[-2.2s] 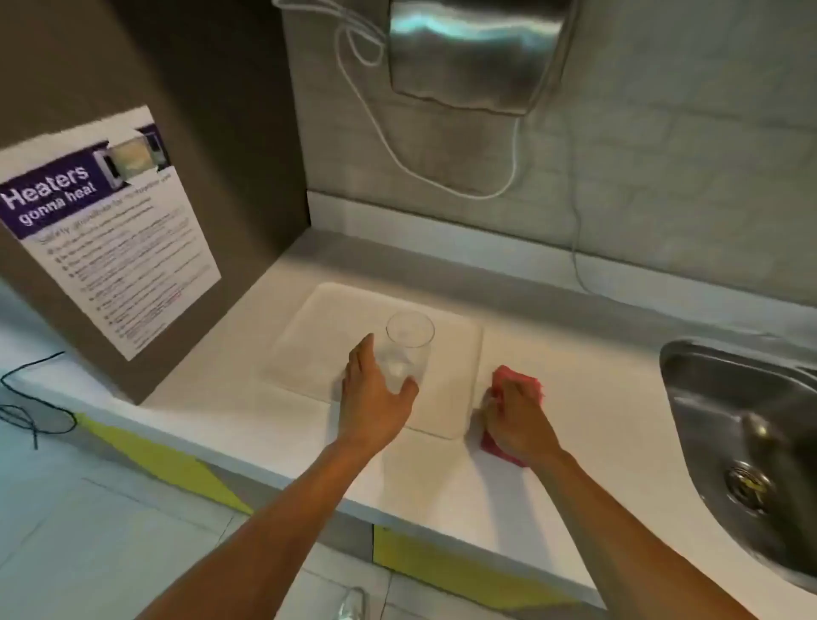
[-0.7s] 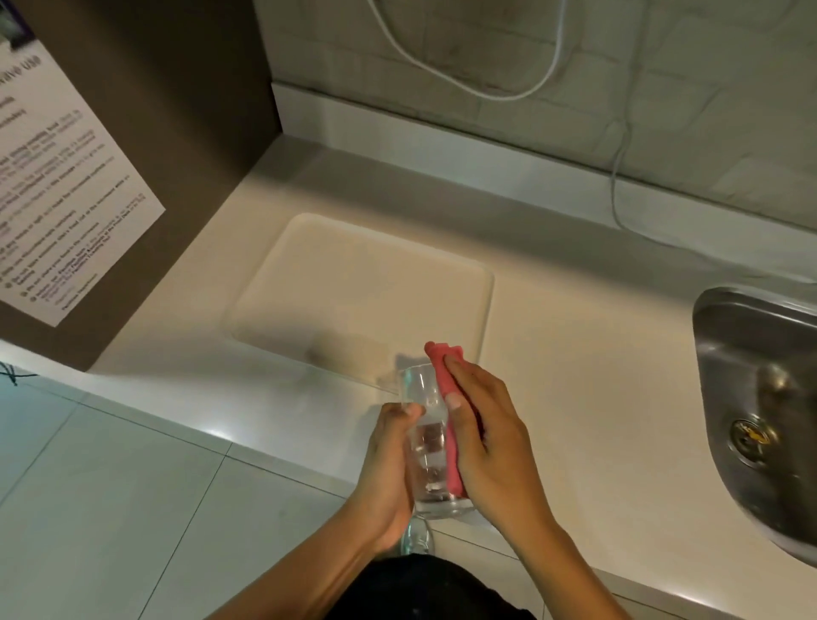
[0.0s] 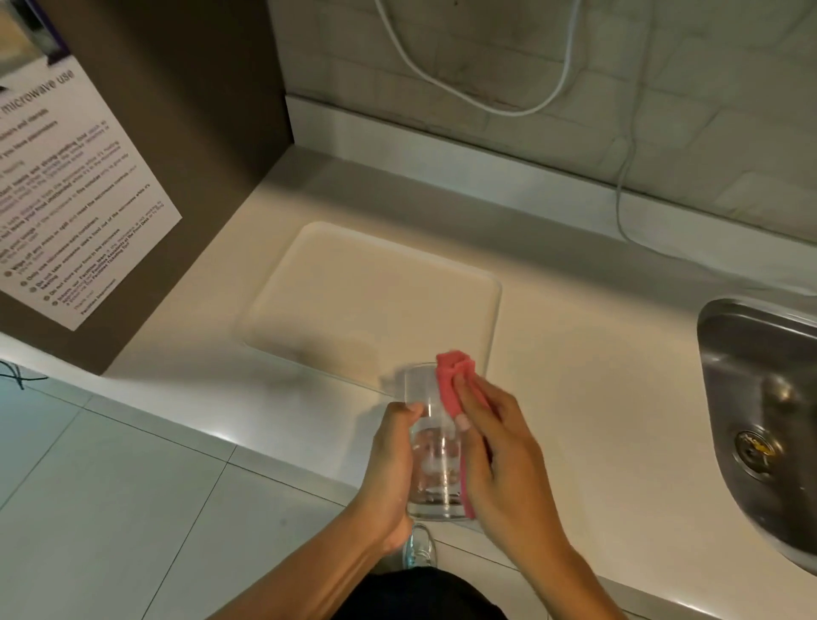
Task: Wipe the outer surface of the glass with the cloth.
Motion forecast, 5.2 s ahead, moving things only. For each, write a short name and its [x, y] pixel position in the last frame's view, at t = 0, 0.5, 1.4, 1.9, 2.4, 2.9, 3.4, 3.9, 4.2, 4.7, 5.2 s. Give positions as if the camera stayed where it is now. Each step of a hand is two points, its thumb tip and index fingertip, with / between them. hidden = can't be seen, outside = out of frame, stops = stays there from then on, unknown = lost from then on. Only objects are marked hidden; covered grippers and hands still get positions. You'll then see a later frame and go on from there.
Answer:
clear drinking glass: [435, 442] [426, 450] [428, 452] [420, 438] [413, 428] [427, 442] [404, 418] [418, 433] [404, 424] [421, 434] [407, 418]
pink cloth: [458, 403] [439, 399] [447, 398] [443, 415] [440, 465] [452, 449] [432, 481] [446, 467] [432, 473] [446, 462] [434, 474]
left hand: [417, 400]/[454, 407] [413, 406]/[446, 427] [409, 413]/[451, 432] [394, 400]/[444, 421] [387, 389]/[445, 407] [403, 401]/[454, 422] [388, 385]/[434, 412] [398, 395]/[448, 422] [390, 385]/[441, 415] [406, 397]/[450, 420] [389, 381]/[429, 409]
right hand: [466, 421]/[460, 369] [446, 422]/[437, 376] [455, 403]/[455, 357] [444, 444]/[443, 388] [449, 454]/[433, 414] [455, 418]/[457, 370] [435, 469]/[435, 411] [455, 440]/[448, 393] [442, 466]/[433, 415] [454, 432]/[450, 381] [442, 473]/[435, 414]

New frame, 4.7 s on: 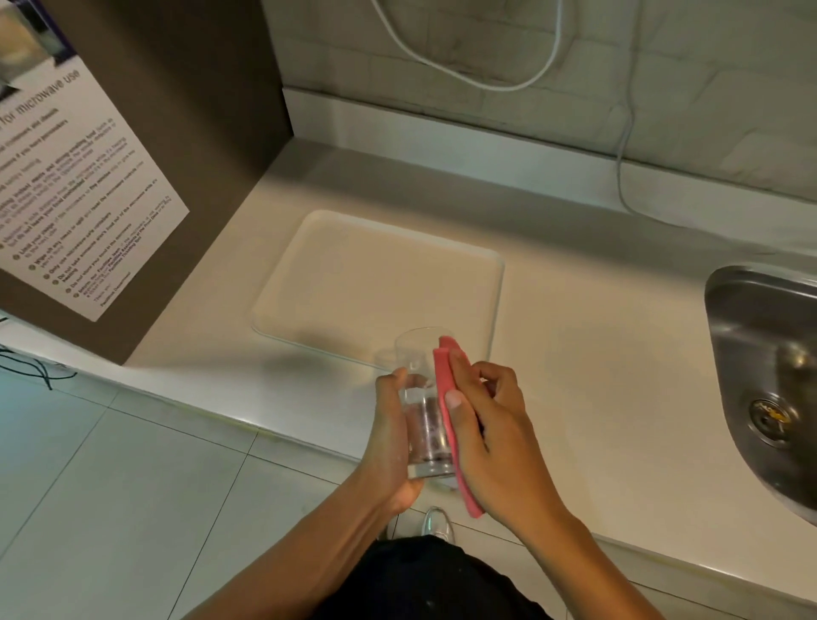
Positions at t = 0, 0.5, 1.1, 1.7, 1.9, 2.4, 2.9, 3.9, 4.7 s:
clear drinking glass: [428, 404] [414, 390] [425, 398] [433, 421] [419, 404] [425, 423] [432, 421] [432, 414] [429, 408]
pink cloth: [451, 424] [439, 435] [451, 434] [454, 421] [437, 432] [447, 426] [456, 421] [461, 439] [457, 443]
left hand: [411, 368]/[456, 390] [394, 354]/[435, 382] [415, 363]/[450, 380] [416, 364]/[460, 385] [398, 353]/[459, 375] [397, 365]/[447, 387] [401, 359]/[466, 386] [405, 357]/[456, 388] [398, 354]/[463, 387]
right hand: [458, 397]/[452, 348] [447, 434]/[438, 380] [459, 414]/[454, 360] [460, 385]/[463, 334] [441, 412]/[443, 358] [448, 391]/[455, 337] [456, 387]/[459, 332] [466, 400]/[465, 350] [461, 409]/[455, 356]

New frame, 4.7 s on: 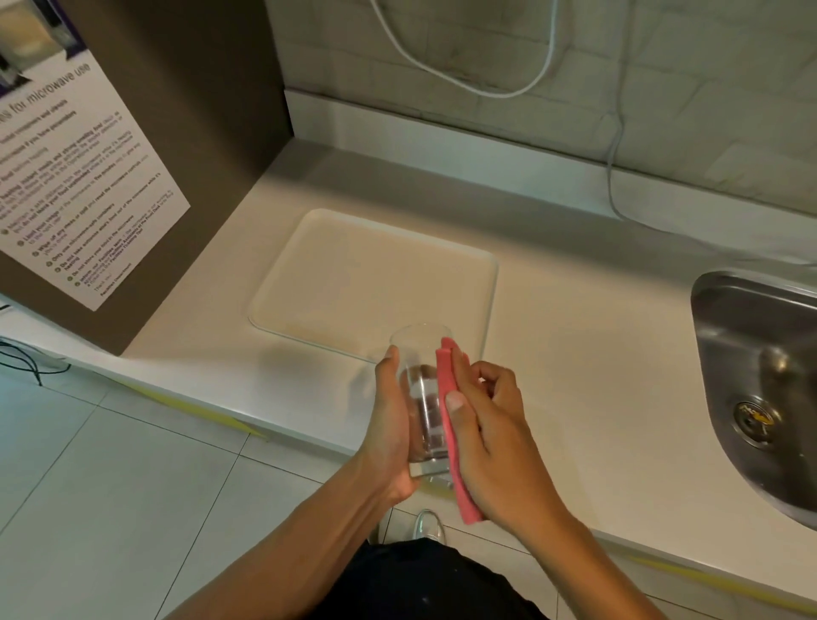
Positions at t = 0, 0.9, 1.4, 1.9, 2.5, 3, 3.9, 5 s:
clear drinking glass: [424, 400] [418, 403] [435, 412] [427, 400] [434, 402] [431, 394] [423, 387] [416, 379]
pink cloth: [451, 430] [440, 430] [462, 425] [452, 432] [457, 392] [462, 412] [451, 414] [444, 431]
left hand: [395, 346]/[457, 381] [399, 346]/[456, 371] [433, 365]/[443, 380] [416, 346]/[458, 376] [415, 342]/[460, 368] [411, 337]/[459, 371] [409, 331]/[461, 366] [401, 325]/[455, 371]
right hand: [455, 397]/[450, 347] [447, 401]/[445, 347] [471, 385]/[471, 336] [456, 399]/[459, 342] [464, 352]/[464, 305] [469, 368]/[463, 325] [456, 380]/[447, 333] [449, 419]/[437, 365]

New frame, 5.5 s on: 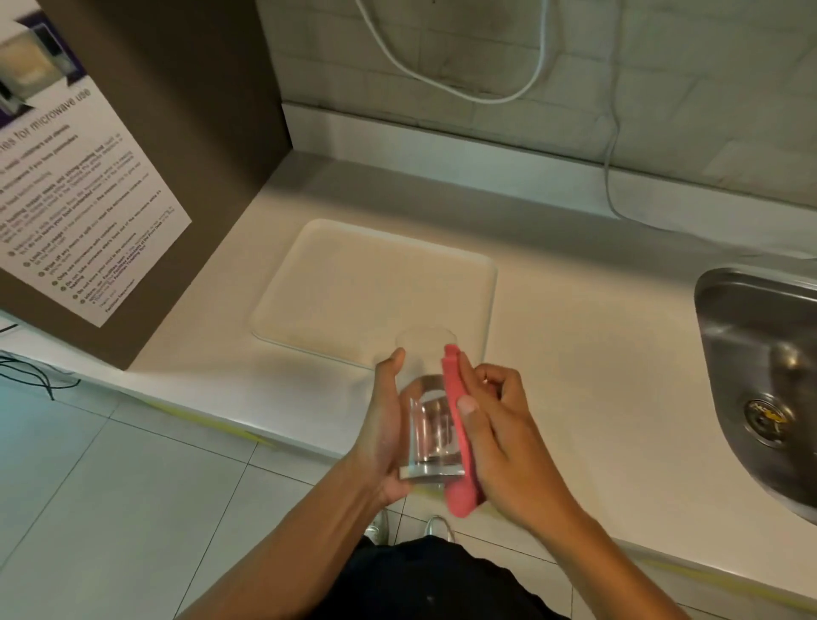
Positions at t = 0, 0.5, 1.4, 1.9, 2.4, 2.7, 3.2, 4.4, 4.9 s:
pink cloth: [460, 428] [456, 408] [458, 421] [461, 409] [455, 392] [455, 415] [453, 414] [455, 422] [469, 400]
left hand: [407, 348]/[457, 385] [405, 344]/[461, 374] [395, 337]/[443, 358] [409, 334]/[443, 368] [419, 350]/[459, 383] [409, 353]/[457, 385] [405, 346]/[456, 383] [397, 338]/[453, 375] [407, 342]/[461, 381]
right hand: [462, 396]/[448, 358] [458, 372]/[449, 330] [462, 388]/[456, 341] [467, 367]/[464, 325] [464, 349]/[459, 305] [460, 371]/[456, 329] [460, 373]/[454, 328] [457, 388]/[446, 346] [472, 358]/[462, 325]

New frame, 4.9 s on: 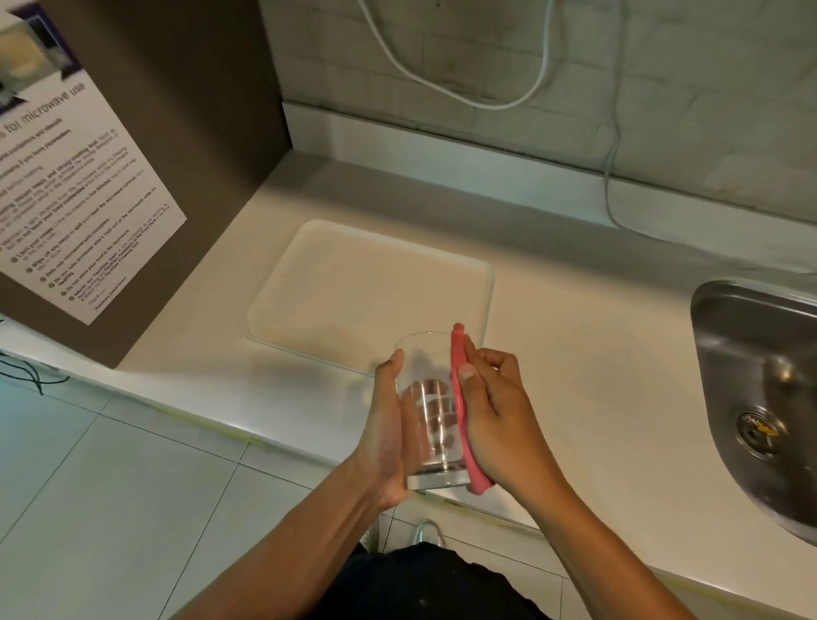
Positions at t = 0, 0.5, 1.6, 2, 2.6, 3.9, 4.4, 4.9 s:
clear drinking glass: [433, 410] [422, 389] [425, 400] [426, 400] [412, 390] [427, 390] [413, 371] [432, 371]
pink cloth: [462, 409] [451, 410] [448, 412] [451, 411] [429, 418] [457, 388] [455, 420] [463, 391]
left hand: [401, 349]/[455, 389] [402, 330]/[460, 365] [402, 335]/[439, 365] [397, 332]/[444, 369] [392, 332]/[446, 356] [396, 329]/[462, 366] [374, 314]/[440, 355] [395, 322]/[433, 353]
right hand: [466, 367]/[457, 333] [457, 366]/[445, 330] [452, 364]/[442, 331] [456, 364]/[450, 319] [432, 396]/[423, 346] [461, 341]/[451, 307] [461, 376]/[435, 353] [467, 347]/[462, 307]

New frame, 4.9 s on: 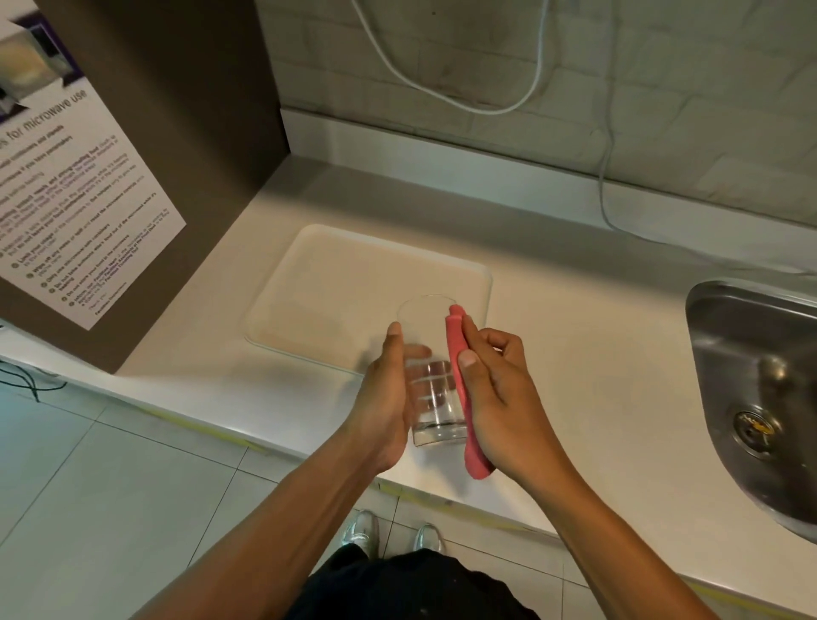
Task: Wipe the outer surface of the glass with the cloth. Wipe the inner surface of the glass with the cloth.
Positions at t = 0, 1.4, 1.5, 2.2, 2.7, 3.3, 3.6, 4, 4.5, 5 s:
clear drinking glass: [433, 372] [438, 386] [431, 375] [417, 389] [420, 374] [412, 376] [421, 376] [415, 385] [420, 399] [419, 356]
pink cloth: [463, 391] [472, 383] [465, 384] [441, 390] [441, 380] [432, 379] [445, 385] [439, 395] [453, 398] [469, 386]
left hand: [396, 324]/[433, 355] [432, 329]/[482, 362] [427, 319]/[471, 353] [427, 331]/[460, 344] [406, 316]/[451, 329] [410, 322]/[469, 333] [417, 322]/[468, 354] [407, 333]/[450, 361] [399, 344]/[444, 360] [429, 313]/[402, 298]
right hand: [468, 348]/[462, 309] [478, 329]/[454, 322] [473, 337]/[452, 314] [436, 390]/[436, 326] [446, 373]/[454, 318] [440, 386]/[440, 327] [451, 370]/[439, 337] [456, 373]/[434, 336] [448, 358]/[423, 336] [436, 357]/[416, 350]

